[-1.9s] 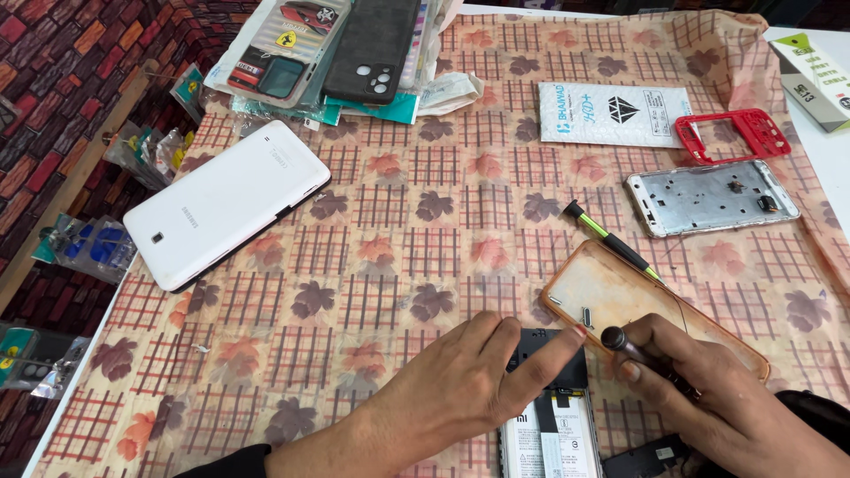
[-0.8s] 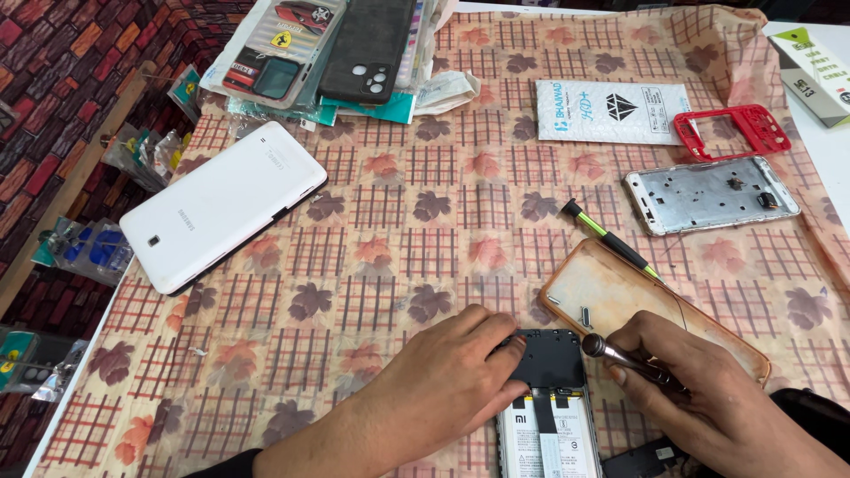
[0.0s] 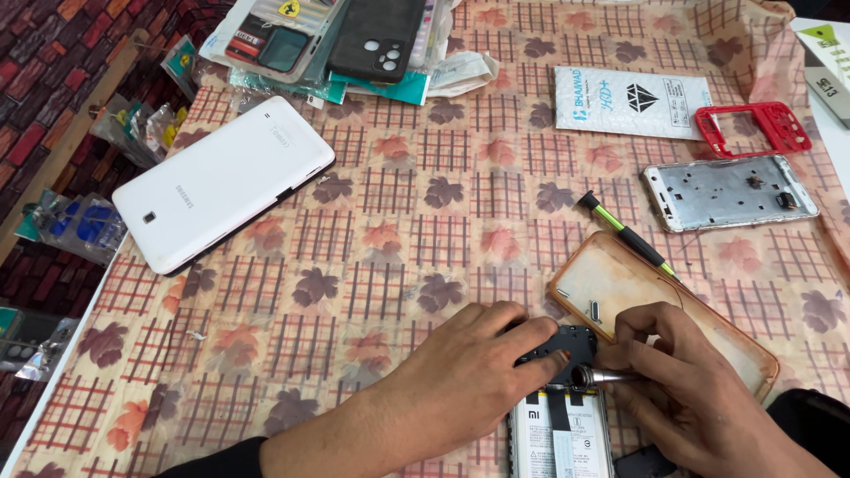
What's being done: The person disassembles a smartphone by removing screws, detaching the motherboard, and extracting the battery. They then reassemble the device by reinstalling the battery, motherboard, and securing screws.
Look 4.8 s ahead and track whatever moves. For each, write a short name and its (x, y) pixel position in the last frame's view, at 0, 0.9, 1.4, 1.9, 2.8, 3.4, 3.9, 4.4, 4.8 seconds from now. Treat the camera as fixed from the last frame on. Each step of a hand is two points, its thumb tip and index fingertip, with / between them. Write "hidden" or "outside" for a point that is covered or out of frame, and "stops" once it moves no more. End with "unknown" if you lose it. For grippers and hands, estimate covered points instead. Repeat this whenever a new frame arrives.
silver precision screwdriver: (608, 377) (661, 356) (701, 371) (697, 366) (690, 374) (704, 379) (674, 380) (676, 391) (685, 391)
left hand: (520, 384)/(553, 361) (514, 386)/(567, 366) (522, 390)/(570, 366) (522, 391)/(569, 366) (521, 394)/(569, 367) (522, 393)/(569, 366) (524, 394)/(570, 365) (527, 394)/(571, 366) (520, 388)/(567, 354)
right hand: (625, 399)/(604, 365) (677, 377)/(653, 333) (700, 369)/(721, 340) (700, 362)/(765, 319) (688, 376)/(753, 341) (697, 374)/(704, 354) (678, 391)/(730, 358) (661, 412)/(722, 381) (686, 393)/(705, 373)

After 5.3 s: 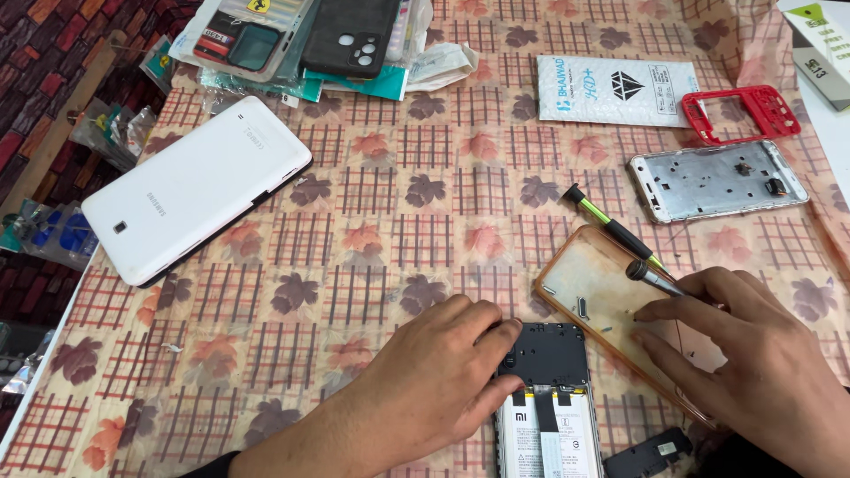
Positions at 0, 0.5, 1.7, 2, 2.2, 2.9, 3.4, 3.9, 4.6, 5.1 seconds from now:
silver precision screwdriver: (667, 285) (655, 268) (566, 343) (641, 367) (636, 376) (614, 375) (618, 411) (603, 375) (597, 378) (690, 312)
opened Mi smartphone with exposed battery: (547, 404) (558, 428) stops
left hand: (516, 396)/(512, 334) (525, 429)/(517, 368) (511, 424)/(506, 378) (512, 421)/(519, 368) (512, 420)/(519, 367) (513, 422)/(517, 371) (510, 421)/(519, 368) (515, 422)/(518, 372) (512, 421)/(514, 372) (513, 418)/(508, 373)
right hand: (654, 343)/(650, 316) (647, 335)/(649, 307) (594, 397)/(548, 362) (636, 386)/(680, 320) (623, 389)/(691, 346) (613, 393)/(663, 356) (584, 432)/(606, 382) (597, 391)/(656, 361) (591, 398)/(652, 372) (675, 327)/(773, 268)

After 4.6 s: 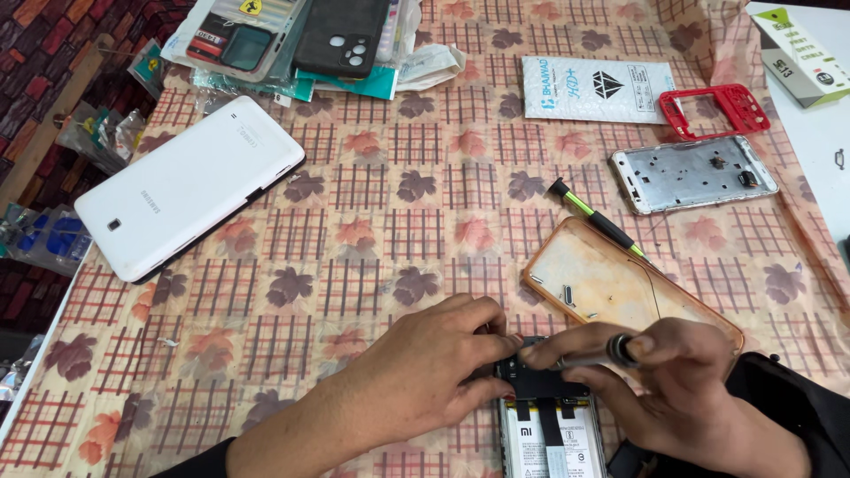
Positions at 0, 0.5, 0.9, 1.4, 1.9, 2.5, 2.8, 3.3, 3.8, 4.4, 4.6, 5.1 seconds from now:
silver precision screwdriver: (586, 358) (671, 291) (685, 261) (654, 255) (652, 256) (638, 265) (560, 280) (512, 314) (515, 315) (529, 324) (530, 327) (525, 330)
opened Mi smartphone with exposed battery: (549, 412) (550, 409) (549, 408) (550, 407) (550, 408) (545, 413) (544, 414) (537, 425) (536, 422) stops
left hand: (506, 402)/(507, 356) (507, 399)/(501, 357) (507, 394)/(502, 364) (499, 395)/(498, 380) (499, 390)/(479, 385) (488, 389)/(475, 385) (462, 385)/(459, 383) (452, 390)/(445, 393) stops
right hand: (581, 379)/(637, 348) (658, 307)/(744, 246) (673, 278)/(745, 224) (626, 313)/(641, 291) (629, 307)/(635, 291) (619, 314)/(631, 296) (547, 347)/(542, 321) (530, 379)/(491, 333) (540, 378)/(496, 333) (551, 384)/(508, 335) (544, 381)/(508, 337) (530, 379)/(504, 342)

